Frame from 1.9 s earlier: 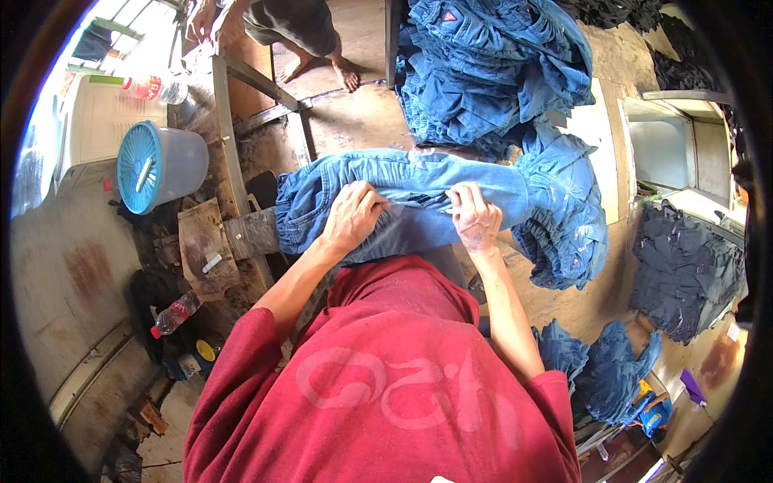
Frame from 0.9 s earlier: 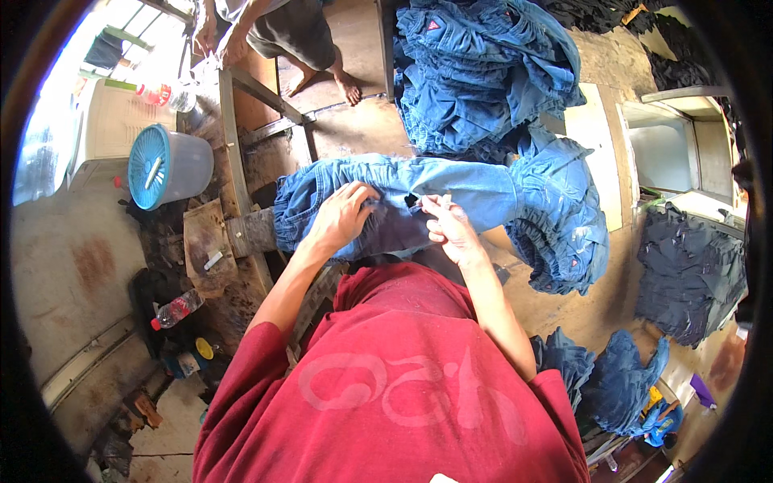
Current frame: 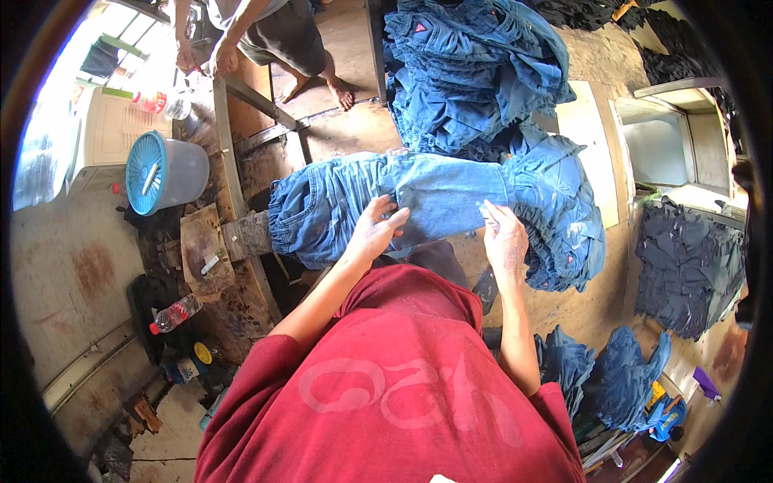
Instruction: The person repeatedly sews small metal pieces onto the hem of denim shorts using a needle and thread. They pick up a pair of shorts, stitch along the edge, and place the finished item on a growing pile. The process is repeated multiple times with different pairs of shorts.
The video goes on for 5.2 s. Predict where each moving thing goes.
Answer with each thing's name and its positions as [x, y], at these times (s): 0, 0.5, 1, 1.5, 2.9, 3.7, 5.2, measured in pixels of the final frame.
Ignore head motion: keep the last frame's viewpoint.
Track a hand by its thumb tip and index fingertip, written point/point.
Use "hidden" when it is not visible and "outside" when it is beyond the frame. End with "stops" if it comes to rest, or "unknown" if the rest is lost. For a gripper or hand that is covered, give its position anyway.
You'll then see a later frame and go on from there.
small metal hand tool: [489, 214] [434, 213] [428, 211] [437, 212] [432, 231] [437, 227] [441, 227]
left hand: [406, 211]/[387, 196] [402, 216]/[398, 208] [403, 210]/[403, 218] [408, 215]/[407, 223] [408, 219]/[408, 227] [402, 218]/[402, 227] [406, 226]/[405, 232]
right hand: [485, 211]/[490, 204] [422, 206]/[431, 225] [414, 204]/[422, 218] [421, 205]/[427, 222] [413, 226]/[412, 230] [423, 221]/[420, 224] [428, 219]/[431, 234]

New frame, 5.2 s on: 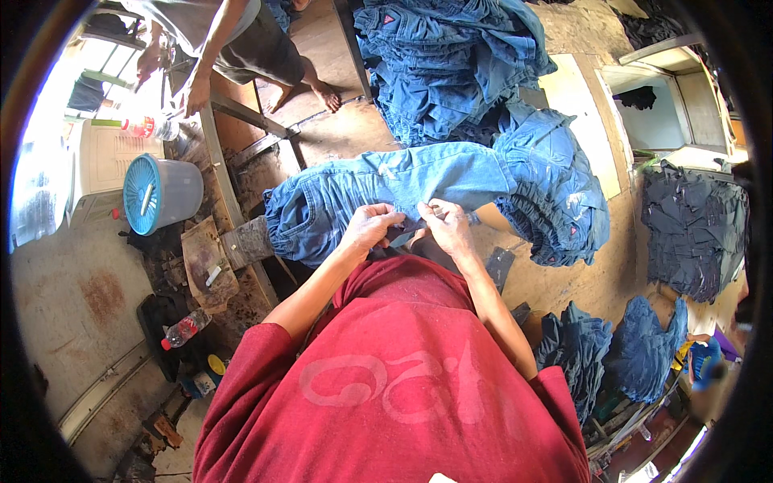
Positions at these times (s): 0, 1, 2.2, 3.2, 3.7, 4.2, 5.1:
small metal hand tool: [435, 211] [437, 214] [393, 221] [408, 207] [404, 219] [501, 195] hidden
left hand: [399, 214]/[398, 220] [402, 217]/[402, 226] [376, 230]/[397, 199] [370, 226]/[399, 194] [373, 221]/[398, 193] [287, 166]/[281, 181] [357, 257]/[315, 239]
right hand: [420, 205]/[426, 220] [421, 210]/[426, 221] [404, 231]/[402, 217] [400, 227]/[401, 218] [413, 237]/[413, 227] [487, 190]/[500, 190] [495, 179]/[499, 180]

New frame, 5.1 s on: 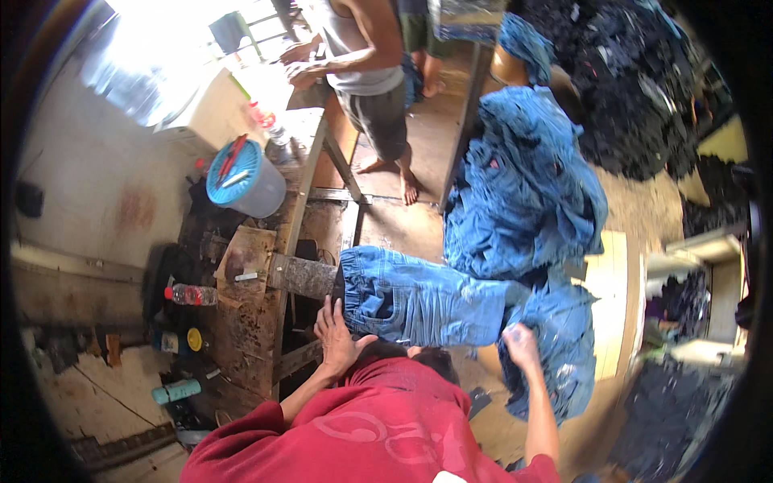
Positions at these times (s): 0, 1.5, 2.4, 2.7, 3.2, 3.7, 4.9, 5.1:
blue denim shorts: [420, 302] [503, 302] [436, 304] [405, 302] [383, 299] [392, 295] [402, 297] [401, 302]
small metal hand tool: hidden hidden hidden hidden [487, 296] [480, 320] [495, 310] [460, 310]
left hand: [371, 337]/[348, 305] [522, 284]/[528, 292] [379, 311]/[392, 311] [332, 324]/[344, 302] [379, 308]/[384, 276] [398, 316]/[396, 279] [462, 273]/[446, 273] [460, 270]/[441, 268]
right hand: [509, 329]/[513, 331] [472, 350]/[491, 357] [378, 339]/[392, 333] [504, 311]/[524, 320] [457, 295]/[477, 305] [475, 311]/[477, 323] [489, 303]/[494, 314] [457, 314]/[466, 314]

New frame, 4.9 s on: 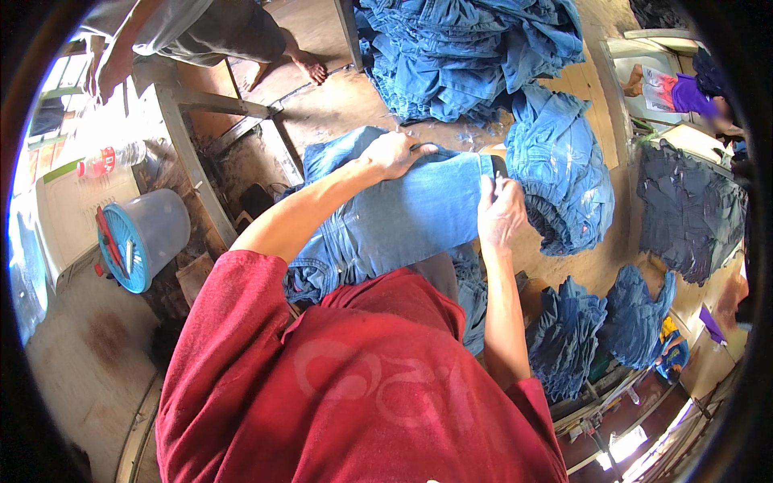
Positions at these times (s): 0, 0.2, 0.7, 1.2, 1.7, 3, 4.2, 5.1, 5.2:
small metal hand tool: [498, 180] [457, 200] [405, 198] [415, 247] [408, 209] [412, 227] [420, 231] stops
left hand: [434, 147]/[412, 151] [427, 141]/[403, 146] [424, 137]/[403, 147] stops
right hand: [487, 174]/[499, 186] [456, 206]/[467, 201] [407, 211]/[406, 198] [421, 253]/[418, 243] [414, 226]/[411, 213] [420, 243]/[417, 231] stops

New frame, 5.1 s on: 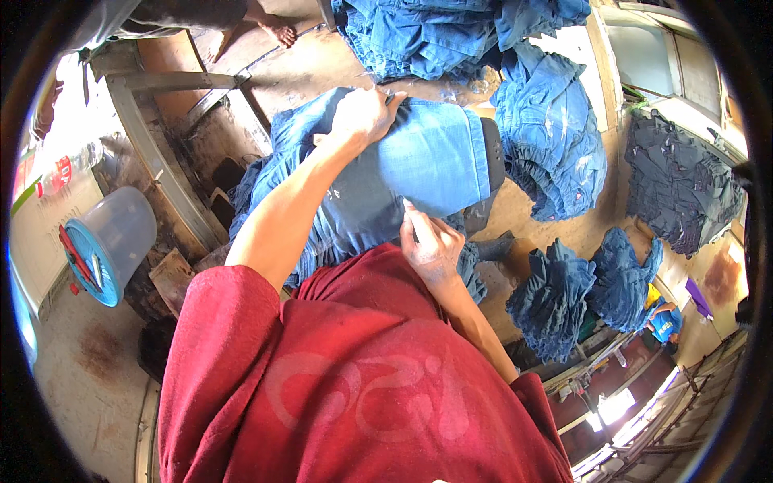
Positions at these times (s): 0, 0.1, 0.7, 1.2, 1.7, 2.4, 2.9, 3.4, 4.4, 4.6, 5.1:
blue denim shorts: [368, 178] [367, 179] [367, 180] [368, 182] [368, 184] [361, 196] [360, 192] [359, 201] [364, 204] [361, 199] [360, 198]
small metal hand tool: [406, 203] [406, 205] [397, 212] [399, 221] [443, 214] [450, 177] [426, 176] [433, 190] [446, 216] [436, 210] [436, 210]
left hand: [405, 96]/[378, 108] [405, 95]/[378, 106] [407, 96]/[379, 108] [406, 93]/[378, 105] [391, 91]/[368, 95] [370, 207]/[363, 203] [372, 211]/[365, 206] [418, 209]/[394, 183] [401, 211]/[403, 214] stops
right hand: [411, 218]/[409, 205] [411, 215]/[409, 203] [404, 226]/[400, 209] [405, 234]/[401, 222] [433, 220]/[443, 203] [441, 175]/[448, 175] [404, 179]/[404, 179] [414, 190]/[411, 192] [423, 211]/[425, 213] [413, 210]/[413, 209] [413, 207]/[411, 209]

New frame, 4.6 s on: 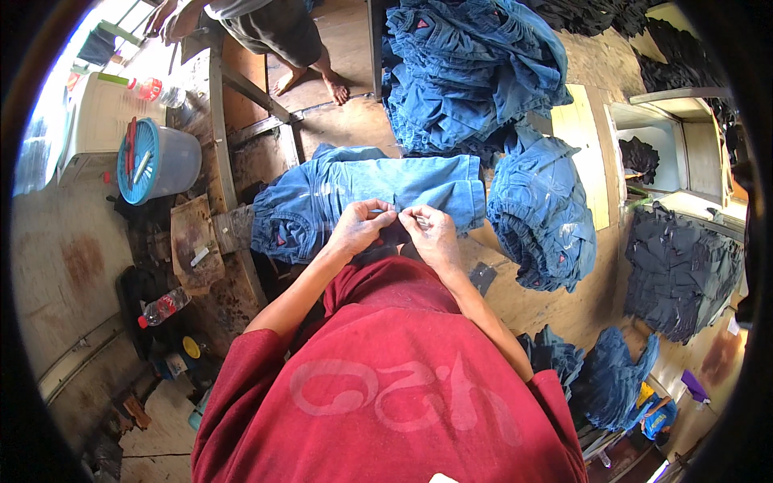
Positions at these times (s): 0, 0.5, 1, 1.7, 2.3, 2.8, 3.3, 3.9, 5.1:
small metal hand tool: [422, 221] [422, 223] [427, 222] [426, 218] [424, 224] [436, 225] [438, 226] [440, 229] [436, 233]
right hand: [402, 215]/[403, 219] [404, 216]/[402, 220] [408, 215]/[406, 218] [413, 213]/[408, 215] [406, 215]/[404, 221] [414, 214]/[417, 222] [422, 212]/[425, 231] [425, 212]/[427, 232] [415, 222]/[418, 233]

